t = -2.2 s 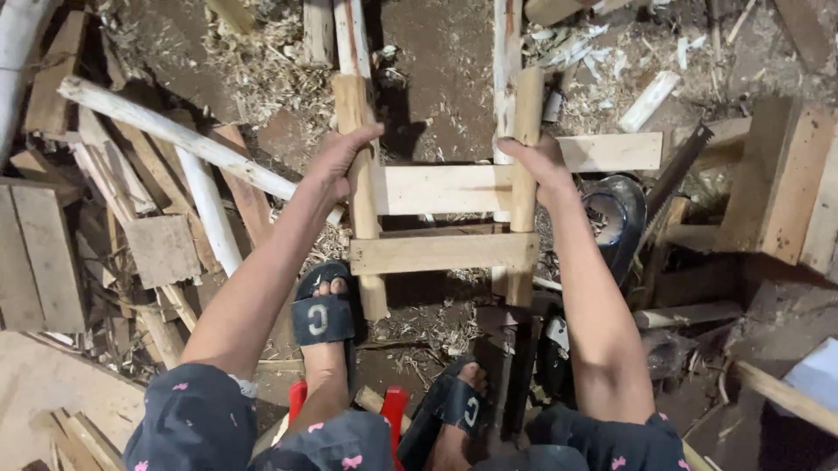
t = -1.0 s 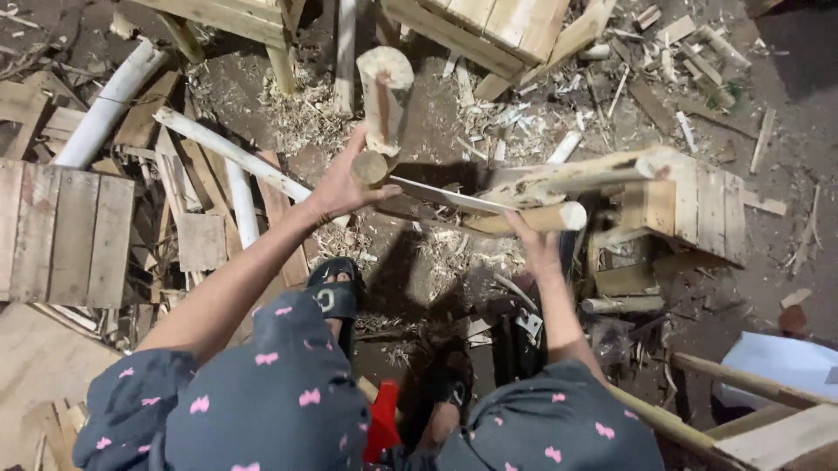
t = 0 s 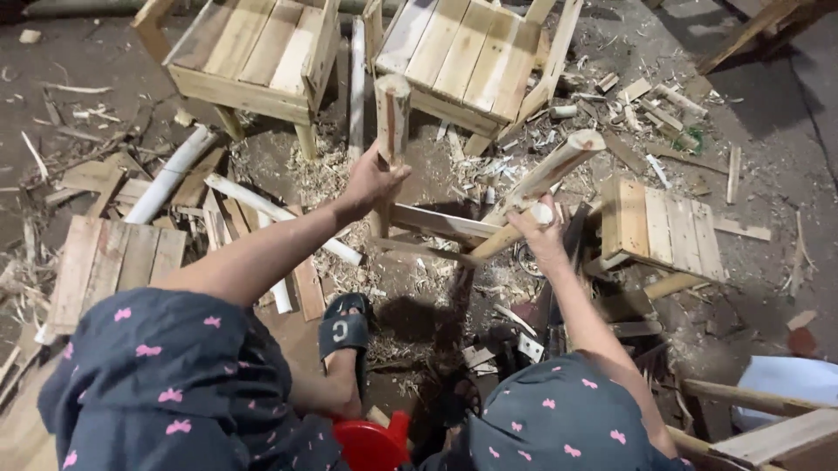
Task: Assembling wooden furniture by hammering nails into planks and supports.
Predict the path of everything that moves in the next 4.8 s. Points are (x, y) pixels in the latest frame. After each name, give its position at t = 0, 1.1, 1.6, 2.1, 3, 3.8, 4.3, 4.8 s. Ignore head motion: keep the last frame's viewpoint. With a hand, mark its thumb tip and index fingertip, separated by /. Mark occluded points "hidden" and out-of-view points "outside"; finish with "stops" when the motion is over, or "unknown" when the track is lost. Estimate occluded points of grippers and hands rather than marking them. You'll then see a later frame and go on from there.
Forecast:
wooden frame of round poles and crossbars: (443, 225) (464, 188) (456, 177) (456, 170) (462, 169) (464, 171) (457, 178) (458, 179)
pale flat wooden plank: hidden (545, 196) (535, 226) (486, 172) (470, 149) (450, 177) (474, 152) (469, 155)
left hand: (422, 174)/(406, 158) (423, 158)/(404, 160) (420, 147)/(407, 158) (423, 147)/(410, 139) (420, 130)/(406, 126) (422, 127)/(412, 121) (419, 119)/(403, 123) (409, 125)/(405, 120)
right hand: (505, 217)/(525, 204) (546, 190)/(534, 178) (532, 226)/(539, 218) (505, 175)/(505, 173) (515, 160)/(491, 172) (480, 194)/(478, 190) (504, 167)/(493, 173) (518, 166)/(503, 161)

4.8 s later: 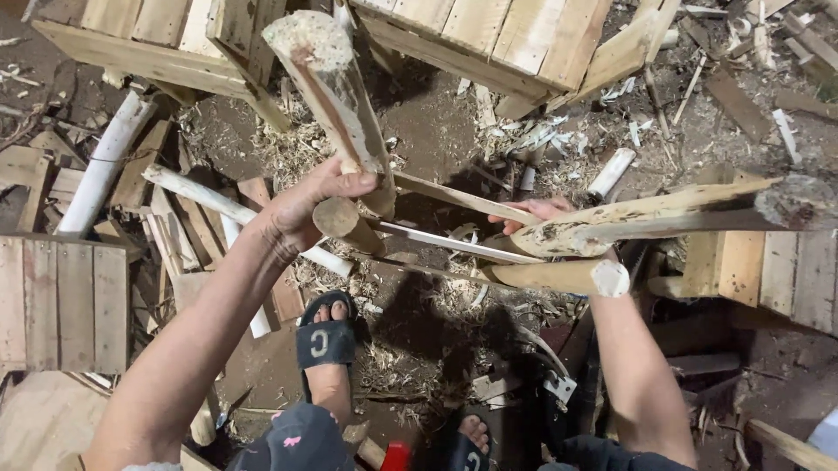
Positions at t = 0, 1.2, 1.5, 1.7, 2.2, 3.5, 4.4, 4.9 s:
wooden frame of round poles and crossbars: (452, 243) (456, 247) (455, 245) (455, 246) (454, 245) (463, 246) (466, 252) (463, 244)
left hand: (373, 176)/(377, 148) (384, 169)/(372, 134) (385, 161)/(373, 128) (390, 157)/(379, 127) (386, 153)/(373, 122) (324, 178)/(378, 158) (327, 197)/(360, 181) (326, 179)/(370, 161)
right hand: (545, 216)/(522, 207) (561, 231)/(536, 206) (557, 254)/(537, 209) (587, 254)/(554, 215) (546, 264)/(528, 257) (565, 278)/(543, 267) (554, 282)/(538, 275) (543, 277)/(529, 273)

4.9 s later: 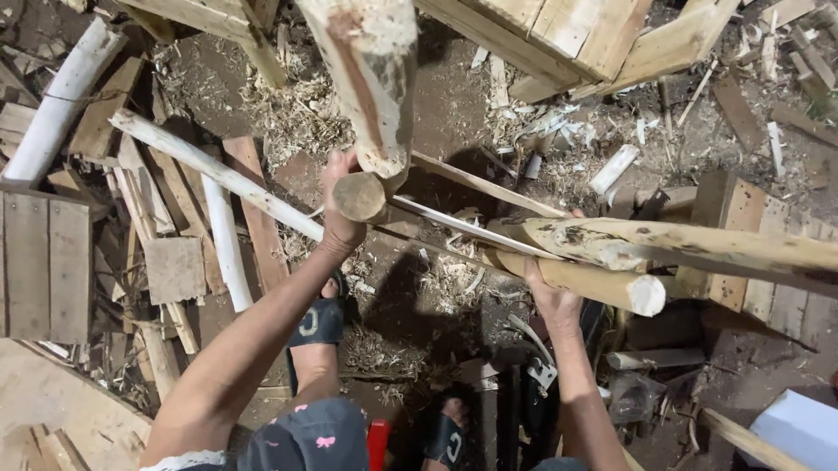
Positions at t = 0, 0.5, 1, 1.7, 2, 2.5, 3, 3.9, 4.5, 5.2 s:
wooden frame of round poles and crossbars: (469, 228) (472, 231) (473, 230) (474, 230) (474, 230) (470, 239) (457, 197) (431, 252) stops
pale flat wooden plank: (482, 184) (484, 188) (486, 186) (488, 187) (488, 187) (479, 194) (475, 152) (447, 235) (443, 232) (442, 231)
left hand: (332, 148)/(381, 131) (332, 151)/(382, 139) (350, 151)/(389, 145) (365, 158)/(387, 134) (376, 158)/(396, 144) (368, 192)/(376, 176) (387, 158)/(386, 118) (386, 213)/(370, 194) (378, 208)/(368, 211) (369, 215)/(365, 216)
right hand: (540, 263)/(526, 258) (539, 258)/(528, 254) (527, 262)/(545, 243) (530, 266)/(554, 247) (527, 269)/(550, 249) (515, 274)/(554, 247) (509, 199)/(568, 195) (509, 271)/(505, 263) (499, 273)/(504, 263) (497, 270)/(501, 264)

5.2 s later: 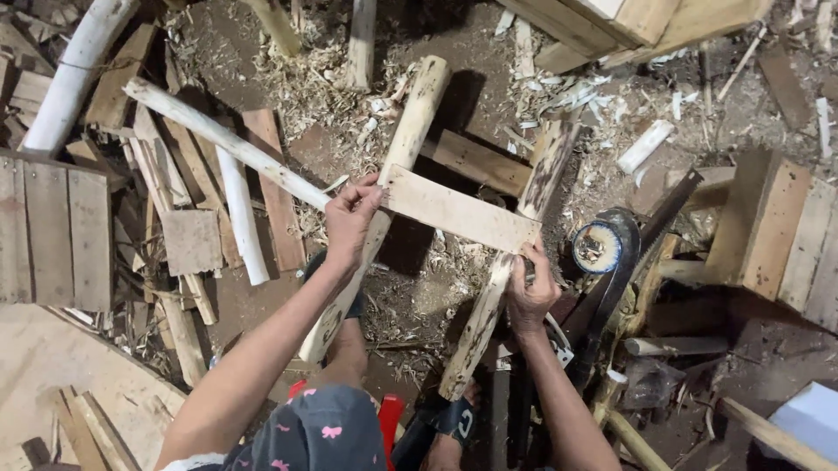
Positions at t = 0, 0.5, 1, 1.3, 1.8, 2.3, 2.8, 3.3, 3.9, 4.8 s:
pale flat wooden plank: (462, 212) (465, 213) (464, 207) (503, 160) (487, 182) (456, 213) (457, 211) (453, 212) (456, 217) (460, 213)
small blue-rimmed bowl of nails: (596, 247) (596, 247) (596, 247) (596, 247) (596, 247) (596, 247) (596, 247) (596, 247) (596, 251) (541, 256)
left hand: (387, 192)/(383, 193) (392, 197)/(387, 189) (390, 183)/(384, 180) (417, 129)/(411, 128) (403, 154)/(396, 154) (383, 196)/(378, 193) (384, 198)/(379, 186) (507, 249)/(518, 233) (509, 252)/(517, 246) (505, 223)/(532, 212)
right hand: (518, 255)/(522, 249) (521, 255)/(525, 248) (524, 249)/(529, 241) (572, 224)/(585, 211) (557, 235)/(569, 219) (515, 252)/(525, 238) (515, 255)/(524, 240) (517, 254)/(528, 241) (593, 270)/(584, 276) (585, 308)/(568, 271)

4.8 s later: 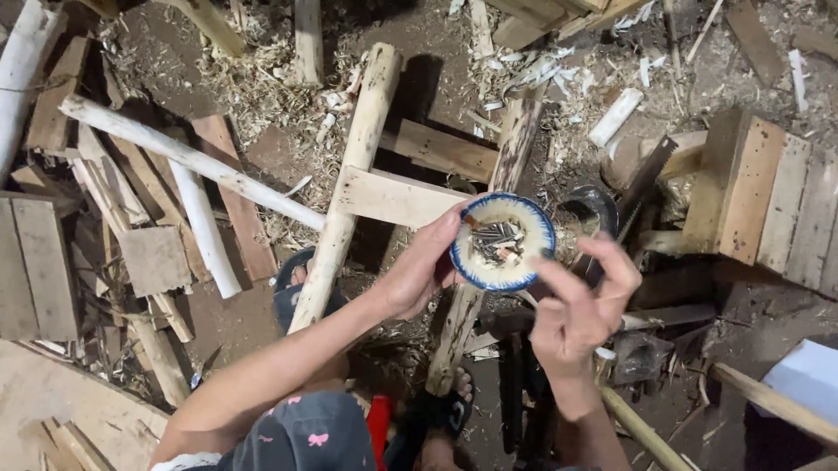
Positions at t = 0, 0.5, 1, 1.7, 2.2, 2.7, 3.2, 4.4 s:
small blue-rimmed bowl of nails: (503, 242) (505, 250) (501, 247) (502, 250) (504, 248) (498, 249) (492, 244) (566, 221)
left hand: (460, 211)/(495, 195) (462, 223)/(497, 201) (457, 225)/(492, 198) (462, 230)/(496, 200) (462, 228)/(494, 199) (462, 238)/(490, 206) (456, 220)/(488, 199) (470, 237)/(487, 188)
right hand: (551, 293)/(535, 255) (533, 282)/(514, 226) (512, 276)/(498, 248) (508, 251)/(502, 254) (509, 257)/(502, 250) (487, 240)/(487, 250) (564, 239)/(565, 231) (571, 240)/(569, 248)

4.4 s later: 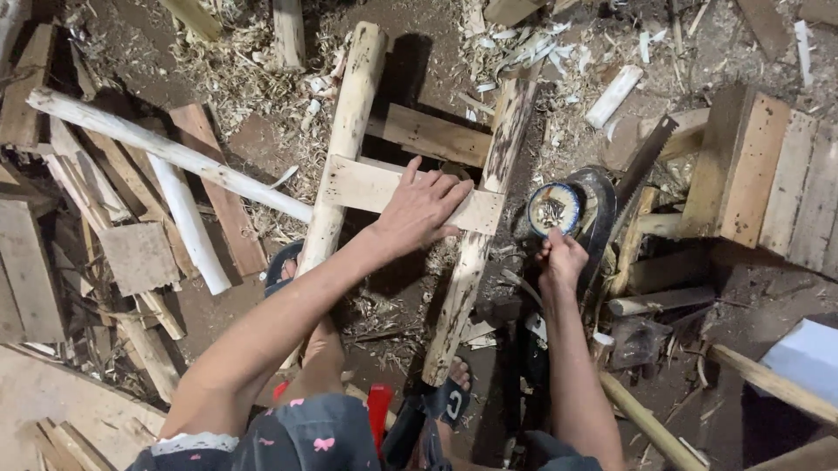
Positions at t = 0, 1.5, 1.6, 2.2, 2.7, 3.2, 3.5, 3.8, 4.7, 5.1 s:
dark claw hammer: (512, 356) hidden hidden hidden (509, 340) (521, 324) (543, 292) (536, 266) (534, 261) (538, 256)
left hand: (455, 230)/(471, 179) (487, 221)/(482, 210) (487, 221)/(482, 210) (487, 220)/(485, 216) (482, 213)/(489, 210) (487, 221)/(484, 217) stops
right hand: (559, 229)/(558, 236) (498, 219)/(498, 220) (496, 218)/(497, 219) (497, 221)/(500, 215) (503, 340)/(518, 326) (522, 319)/(523, 300) (515, 302)/(548, 279) (520, 276)/(533, 263) (524, 268)/(536, 255) (531, 265)/(538, 252)

